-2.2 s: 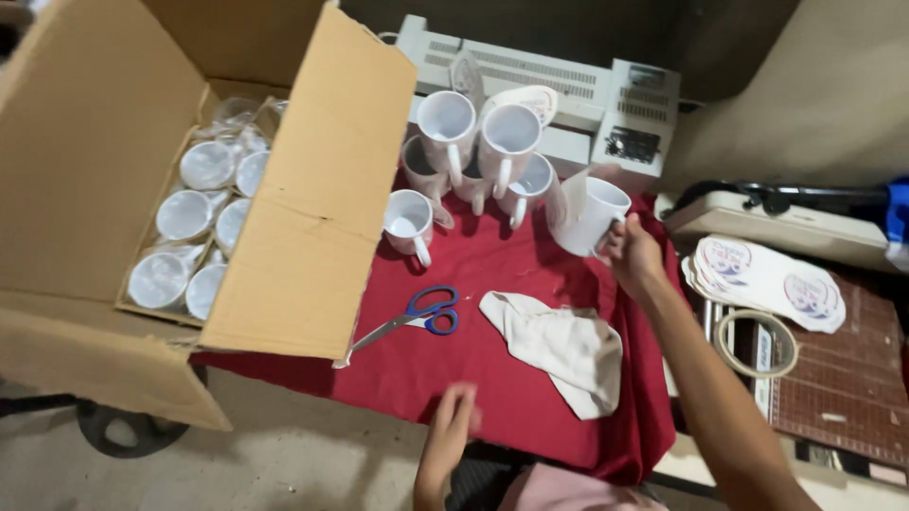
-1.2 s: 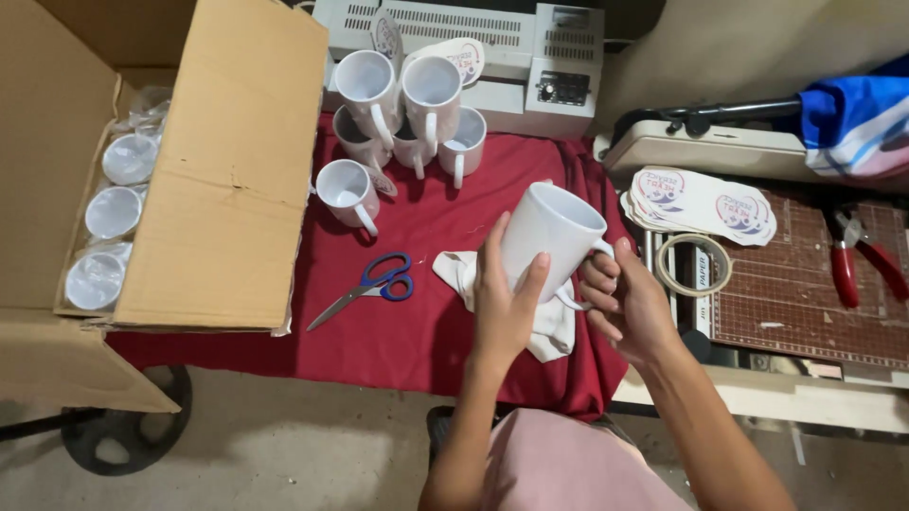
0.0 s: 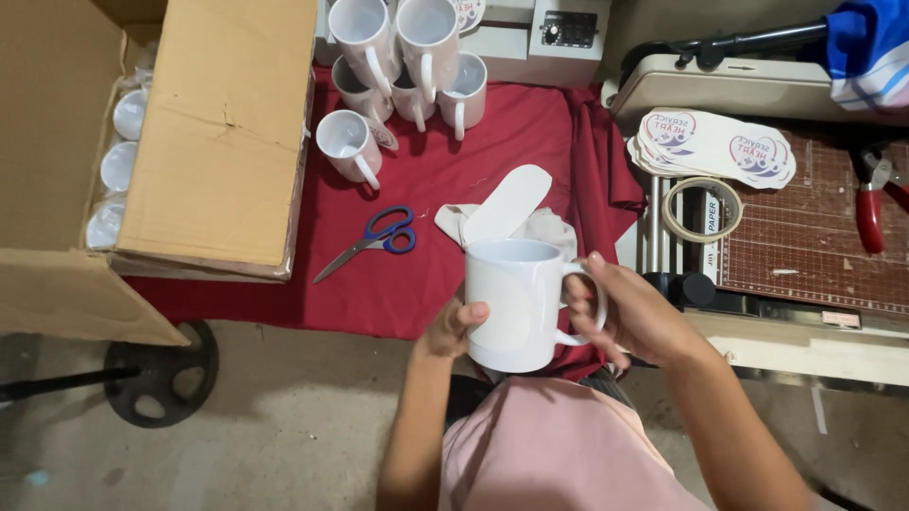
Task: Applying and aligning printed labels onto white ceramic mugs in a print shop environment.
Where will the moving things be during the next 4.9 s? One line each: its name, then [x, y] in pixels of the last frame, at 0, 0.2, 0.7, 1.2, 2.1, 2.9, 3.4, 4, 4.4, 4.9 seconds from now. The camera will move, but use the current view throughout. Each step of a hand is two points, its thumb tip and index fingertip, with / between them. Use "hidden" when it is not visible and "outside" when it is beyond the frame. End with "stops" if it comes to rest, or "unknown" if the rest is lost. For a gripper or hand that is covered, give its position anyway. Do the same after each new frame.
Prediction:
white ceramic mug: [513, 304] [511, 313] [544, 370] [556, 370] [701, 316] outside outside outside outside outside
oval printed paper label: [500, 309] [505, 333] [537, 342] [554, 362] [700, 298] outside outside outside outside outside
left hand: [480, 311]/[516, 275] [499, 353]/[510, 275] [486, 431]/[550, 334] [565, 357]/[596, 303] [720, 303]/[736, 226] outside outside outside outside outside
right hand: [595, 254]/[590, 295] [588, 300]/[578, 270] [603, 391]/[662, 406] [599, 388]/[638, 413] [732, 401]/[763, 406] outside outside outside outside outside

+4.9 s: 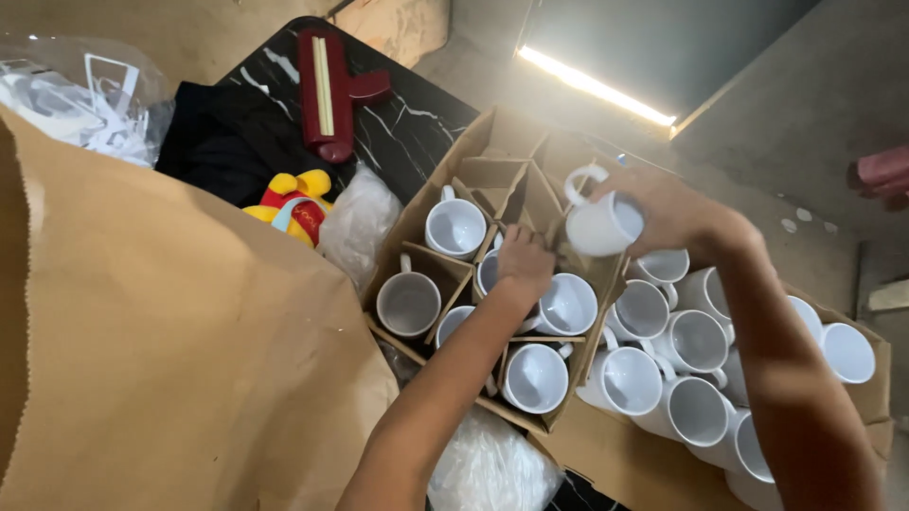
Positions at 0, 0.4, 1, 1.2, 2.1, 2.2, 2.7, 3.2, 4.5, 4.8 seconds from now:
white ceramic mug: [604, 224] [593, 245] [577, 246] [575, 243] [574, 237] [572, 234] [605, 208] [565, 231] [583, 210] [565, 223]
oval printed paper label: [592, 231] [584, 253] hidden hidden [561, 244] [558, 243] [600, 219] [557, 238] [570, 219] hidden
left hand: [546, 266]/[546, 264] [542, 272]/[541, 263] [539, 269]/[538, 249] [540, 265]/[540, 247] [535, 269]/[536, 237] [535, 268]/[536, 235] [534, 264]/[533, 252] [526, 270]/[540, 259] [544, 215]/[547, 204] [538, 232]/[540, 192]
right hand: [625, 262]/[587, 205] [621, 278]/[578, 225] [587, 279]/[557, 234] [571, 267]/[556, 234] [569, 251]/[563, 217] [568, 248]/[562, 214] [620, 174]/[636, 168] [568, 187]/[588, 206] [584, 171]/[609, 187] [559, 195]/[591, 200]

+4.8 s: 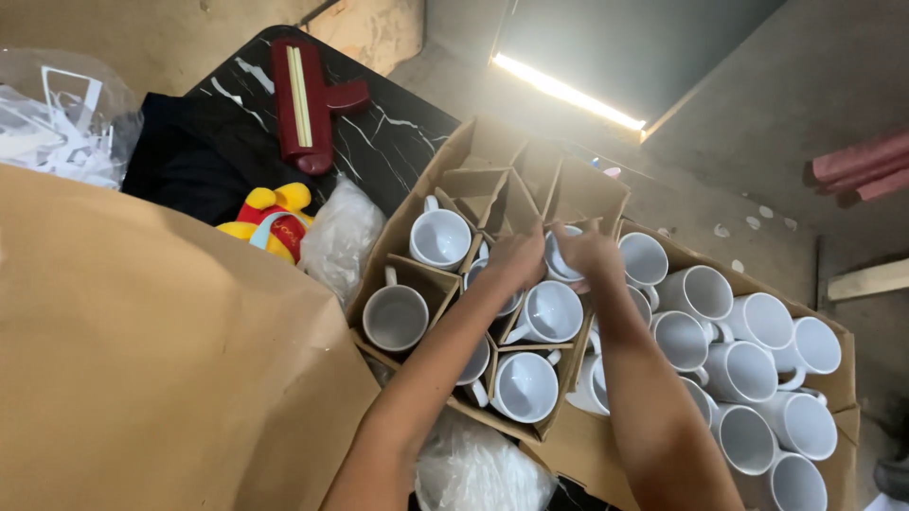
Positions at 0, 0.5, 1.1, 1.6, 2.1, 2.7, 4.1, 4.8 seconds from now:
left hand: [536, 260]/[537, 219] [541, 283]/[544, 233] outside outside outside unknown
right hand: [557, 222]/[588, 225] [667, 259]/[665, 233] outside outside outside unknown

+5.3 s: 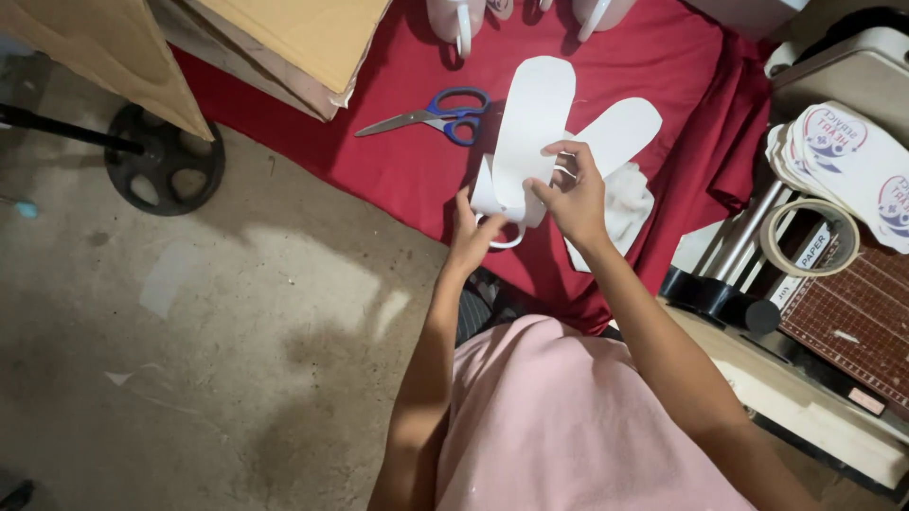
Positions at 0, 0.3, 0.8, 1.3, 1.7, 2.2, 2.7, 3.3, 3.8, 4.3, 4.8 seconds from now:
white ceramic mug: [503, 193] [503, 196] [504, 191] [506, 192] [507, 190] [512, 184] [513, 183] [509, 180] [507, 178] [507, 183] [553, 204]
oval printed paper label: [530, 136] [532, 138] [528, 129] [525, 128] [524, 128] [527, 149] [529, 145] [522, 139] [521, 140] [520, 159] [572, 177]
left hand: [503, 214]/[476, 181] [501, 192]/[478, 184] [501, 190]/[478, 182] [504, 190]/[479, 186] [508, 190]/[477, 178] [509, 180]/[499, 146] [508, 182]/[501, 147] [507, 183]/[500, 150] [506, 186]/[498, 150] [502, 198]/[476, 142] [537, 180]/[533, 146]
right hand: [528, 184]/[551, 151] [525, 191]/[550, 152] [504, 222]/[516, 195] [512, 216]/[515, 205] [513, 211]/[517, 204] [513, 208]/[519, 201] [511, 203]/[517, 196] [513, 196]/[528, 180] [504, 196]/[540, 166] [523, 200]/[519, 191] [557, 258]/[554, 243]

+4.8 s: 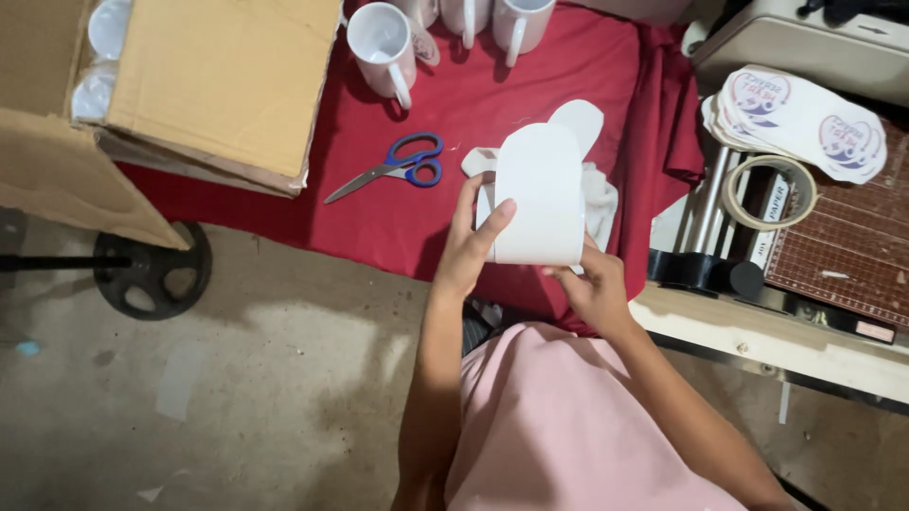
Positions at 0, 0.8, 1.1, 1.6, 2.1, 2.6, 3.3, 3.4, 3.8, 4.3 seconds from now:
white ceramic mug: [528, 227] [609, 281] [638, 313] [654, 316] [658, 325] [645, 325] [643, 336] [639, 336] [635, 331] [641, 341]
oval printed paper label: [540, 196] [622, 325] [637, 356] [663, 372] [670, 378] [653, 370] [646, 377] [643, 377] [653, 371] [671, 381]
left hand: [509, 206]/[498, 174] [630, 350]/[593, 326] [601, 389]/[605, 349] [669, 398]/[680, 332] [668, 387]/[691, 360] [659, 368]/[669, 339] [648, 382]/[665, 356] [646, 382]/[663, 358] [664, 430]/[673, 388] [659, 420]/[677, 370]
right hand: [549, 271]/[543, 258] [647, 333]/[624, 297] [647, 366]/[636, 328] [652, 382]/[654, 348] [656, 392]/[661, 354] [647, 384]/[649, 356] [642, 392]/[646, 363] [639, 392]/[644, 364] [636, 391]/[636, 366] [633, 386]/[632, 362]

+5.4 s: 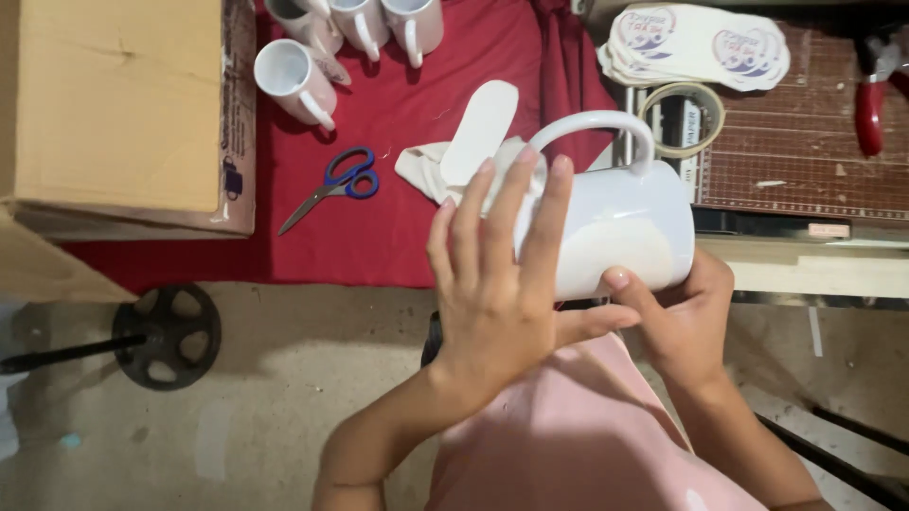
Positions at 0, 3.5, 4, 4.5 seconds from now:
white ceramic mug: [608, 231] outside hidden hidden
right hand: [613, 274]/[619, 255] outside unknown

